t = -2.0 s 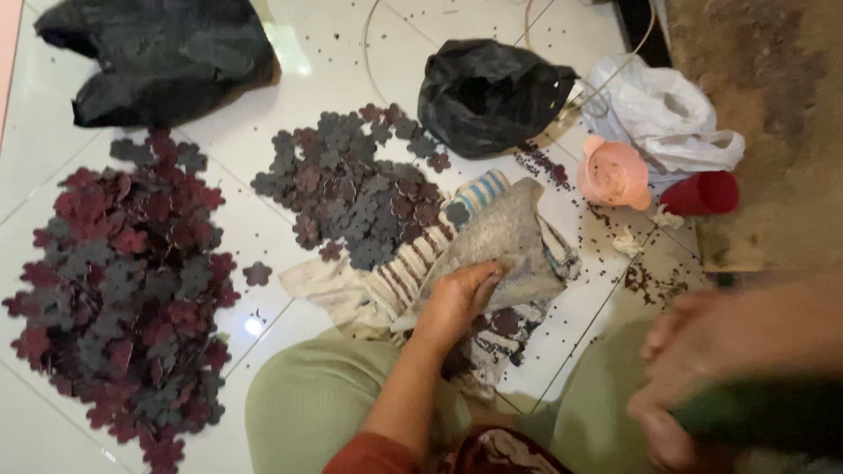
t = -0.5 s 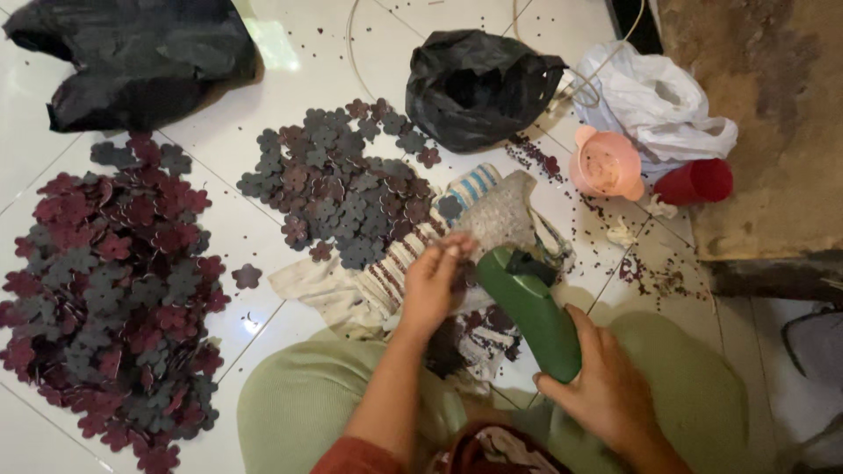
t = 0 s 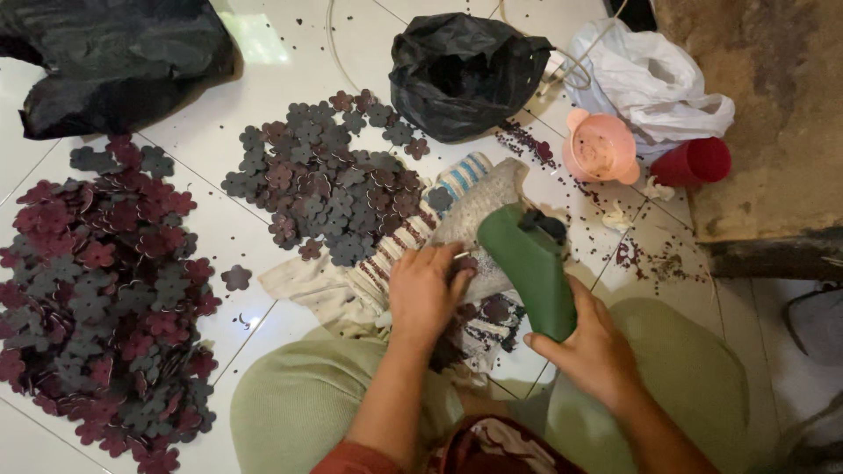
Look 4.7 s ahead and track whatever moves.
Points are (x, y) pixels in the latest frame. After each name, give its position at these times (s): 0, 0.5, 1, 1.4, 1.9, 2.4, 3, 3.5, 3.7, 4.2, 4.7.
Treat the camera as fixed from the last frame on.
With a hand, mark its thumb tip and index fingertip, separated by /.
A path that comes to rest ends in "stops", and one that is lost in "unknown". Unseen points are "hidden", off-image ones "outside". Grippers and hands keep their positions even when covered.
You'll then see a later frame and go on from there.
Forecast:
green plastic shoe last: (531, 267) (525, 268) (525, 269) (524, 268) (524, 268) (525, 269) (731, 429) (678, 344) (517, 288) (530, 309) (520, 254)
thin metal hole punch: (461, 255) (443, 240) (436, 238) (452, 245) (449, 241) (459, 245) hidden hidden hidden (460, 242) (462, 257)
left hand: (468, 273)/(459, 248) (451, 245)/(456, 233) (443, 248)/(448, 234) (460, 251)/(466, 236) (455, 249)/(459, 230) (464, 258)/(470, 241) (476, 268)/(478, 254) (478, 266)/(477, 251) (472, 269)/(471, 264) (456, 249)/(466, 247) (466, 269)/(459, 248)
right hand: (532, 340)/(573, 274) (526, 338)/(566, 271) (525, 341)/(567, 271) (525, 341)/(567, 271) (526, 341)/(566, 272) (527, 343)/(565, 272) (586, 384)/(668, 303) (542, 385)/(567, 320) (528, 361)/(569, 289) (544, 377)/(567, 295) (522, 320)/(562, 251)

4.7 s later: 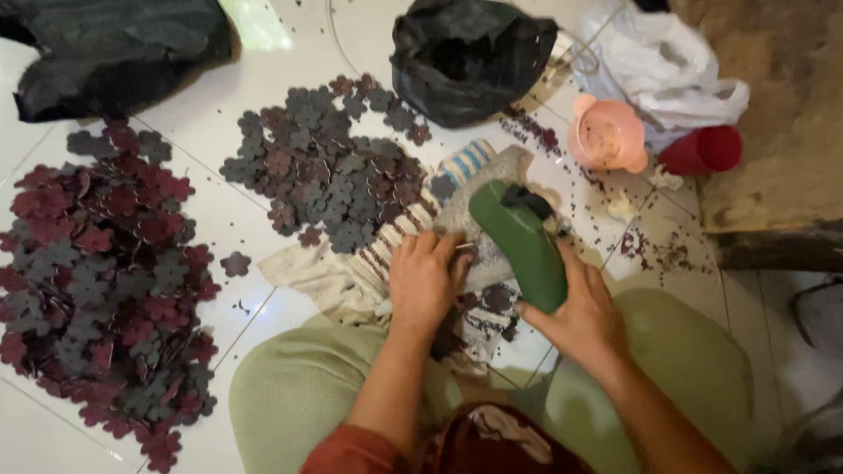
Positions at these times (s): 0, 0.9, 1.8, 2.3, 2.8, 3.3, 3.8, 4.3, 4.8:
green plastic shoe last: (523, 244) (524, 255) (524, 255) (524, 255) (513, 237) (511, 237) (514, 246) (741, 248) (513, 278)
thin metal hole punch: (464, 246) (341, 210) (370, 209) (431, 227) (451, 240) (453, 243) (469, 258) hidden hidden
dark leather flower cutout: hidden hidden (456, 322) (460, 265) (466, 272) (466, 272) (466, 272) hidden hidden
left hand: (467, 259)/(460, 238) (350, 217)/(353, 202) (380, 211)/(381, 195) (441, 237)/(440, 215) (458, 249)/(463, 231) (460, 253)/(467, 234) (469, 270)/(476, 253) (471, 268)/(476, 251) (467, 268)/(464, 269)
right hand: (523, 311)/(566, 241) (458, 342)/(447, 322) (459, 323)/(454, 312) (476, 291)/(467, 272) (502, 256)/(544, 207) (501, 257)/(542, 208) (502, 304)/(554, 214) (601, 349)/(642, 264) (514, 350)/(563, 273)

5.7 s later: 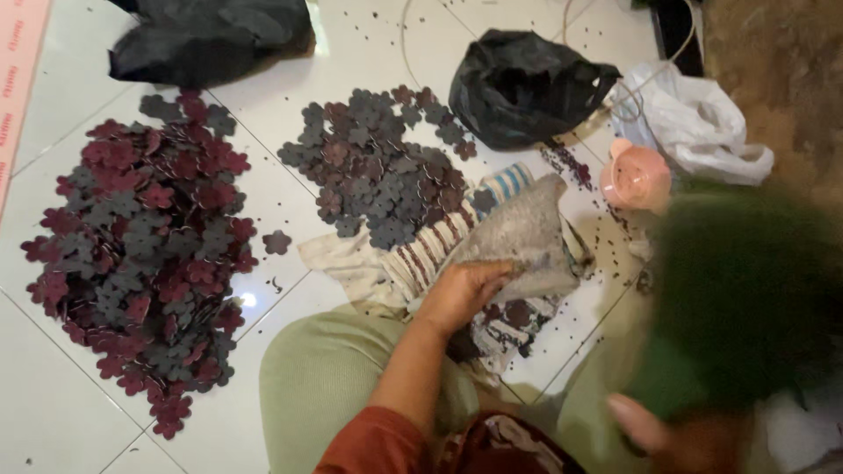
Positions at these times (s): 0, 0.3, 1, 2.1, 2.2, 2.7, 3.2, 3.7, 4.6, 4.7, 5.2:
green plastic shoe last: (738, 303) (536, 302) (544, 326) (551, 292) (550, 293) (548, 287) (546, 286) stops
thin metal hole punch: hidden hidden (487, 255) hidden hidden hidden (496, 293) (463, 255) (479, 258) (485, 263) (506, 277)
left hand: (503, 283)/(514, 267) (499, 285)/(501, 277) (490, 264)/(500, 253) (470, 298)/(468, 290) (472, 328)/(473, 317) (463, 331)/(464, 329) (486, 289)/(499, 280) (473, 261)/(475, 247) (488, 263)/(494, 258) (493, 269)/(502, 264) (508, 285)/(516, 272)
right hand: (615, 373)/(676, 300) (536, 373)/(590, 302) (542, 394)/(576, 316) (533, 346)/(585, 282) (533, 345)/(585, 283) (531, 342)/(583, 282) (528, 345)/(581, 283) (530, 346)/(583, 286) (527, 348)/(585, 287) (527, 349)/(584, 289) (520, 354)/(581, 292)

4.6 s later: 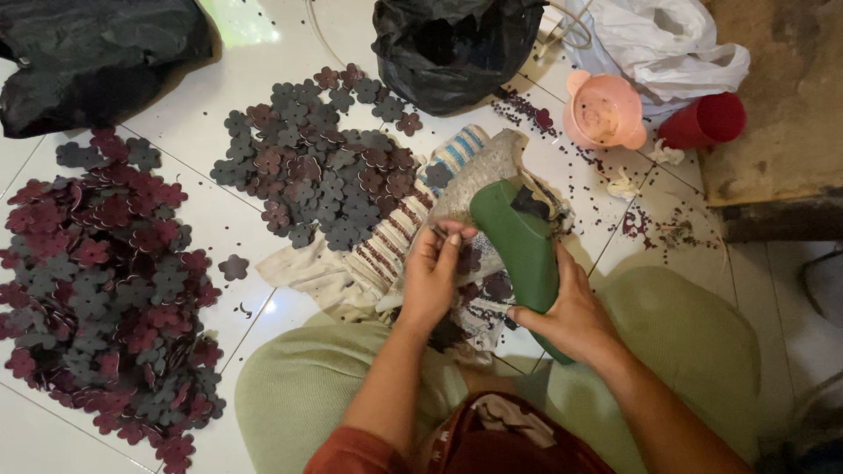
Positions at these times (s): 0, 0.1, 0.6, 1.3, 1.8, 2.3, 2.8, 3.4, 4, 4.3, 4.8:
green plastic shoe last: (522, 252) (521, 251) (517, 251) (514, 274) (766, 384) (590, 253) (545, 262) (534, 288) (534, 253) (516, 219) (516, 222)
thin metal hole punch: (445, 233) (453, 237) (474, 249) hidden hidden hidden hidden (398, 218) (434, 232) (299, 224) (309, 202)
dark leather flower cutout: (468, 259) (468, 259) (468, 259) (468, 259) (468, 259) (468, 259) (468, 259) (468, 259) (448, 255) hidden hidden
left hand: (456, 237)/(461, 230) (462, 242)/(471, 234) (477, 257)/(484, 241) (476, 259)/(483, 247) (482, 257)/(488, 242) (483, 259)/(485, 247) (479, 254)/(481, 241) (411, 220)/(424, 218) (433, 242)/(432, 230) (313, 225)/(319, 212) (320, 200)/(323, 185)
right hand: (513, 315)/(564, 239) (514, 316)/(564, 240) (506, 323)/(561, 245) (520, 349)/(555, 257) (622, 334)/(747, 244) (565, 336)/(621, 251) (545, 342)/(586, 265) (541, 359)/(568, 276) (526, 318)/(567, 245) (516, 286)/(554, 209) (464, 339)/(430, 320)

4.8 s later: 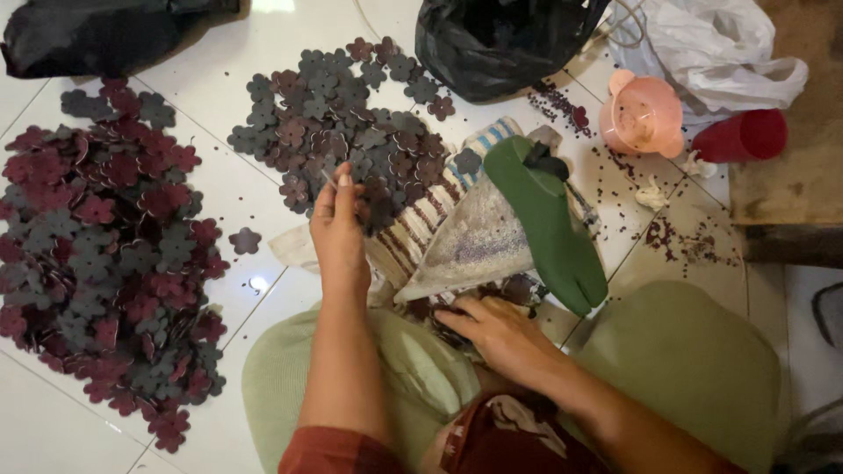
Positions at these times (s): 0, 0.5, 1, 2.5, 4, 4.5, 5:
green plastic shoe last: (545, 224) (545, 224) (545, 224) (533, 202) (837, 419) (562, 274) (556, 275)
thin metal hole punch: (331, 180) (401, 179) (403, 175) (475, 236) hidden hidden hidden
dark leather flower cutout: hidden hidden (474, 335) (487, 260) hidden hidden hidden
left hand: (343, 180)/(346, 164) (417, 192)/(415, 162) (421, 186)/(420, 158) (480, 249)/(485, 243) (493, 257)/(504, 240) (486, 256)/(482, 259) (491, 253)/(483, 252)
right hand: (478, 337)/(446, 315) (469, 338)/(454, 323) (468, 341)/(465, 320) (540, 242)/(574, 204) (705, 369)/(793, 249) (563, 358)/(616, 270) (542, 351)/(596, 268)

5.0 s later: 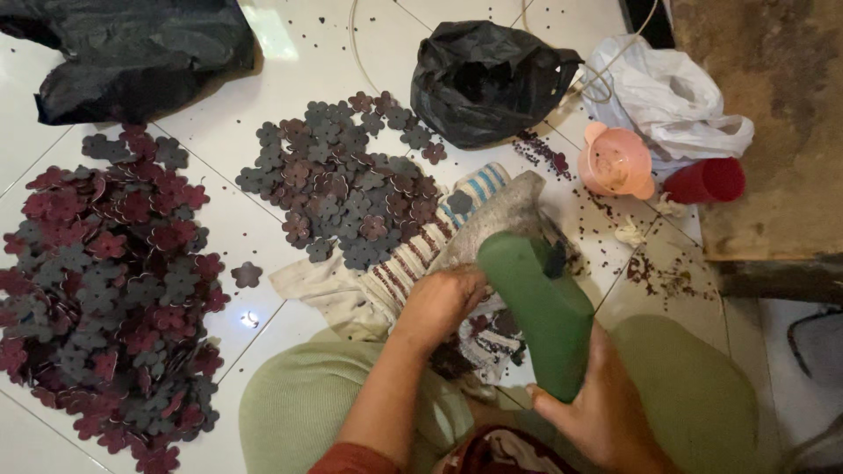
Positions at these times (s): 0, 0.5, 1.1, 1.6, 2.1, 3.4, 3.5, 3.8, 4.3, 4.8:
green plastic shoe last: (544, 312) (749, 451) (555, 339) (549, 336) (521, 239) (531, 251) (531, 251) (531, 251) (521, 242) (521, 239)
thin metal hole punch: hidden hidden hidden (425, 235) (477, 284) (488, 279) (474, 260) (384, 218) (472, 259) (471, 262)
dark leather flower cutout: hidden hidden hidden hidden hidden (485, 351) (494, 334) (491, 287) (484, 298) (484, 298)
left hand: (483, 291)/(475, 290) (490, 291)/(497, 278) (474, 306)/(477, 286) (422, 235)/(429, 240) (480, 299)/(480, 276) (482, 284)/(483, 273) (471, 270)/(465, 263) (392, 220)/(396, 210) (481, 266)/(490, 258) (479, 269)/(489, 261)
right hand: (534, 387)/(581, 305) (617, 373)/(746, 329) (562, 411)/(589, 316) (553, 411)/(583, 318) (516, 301)/(564, 233) (482, 357)/(472, 344) (487, 329)/(481, 316) (503, 301)/(498, 284) (544, 283)/(556, 250) (532, 283)/(553, 245)

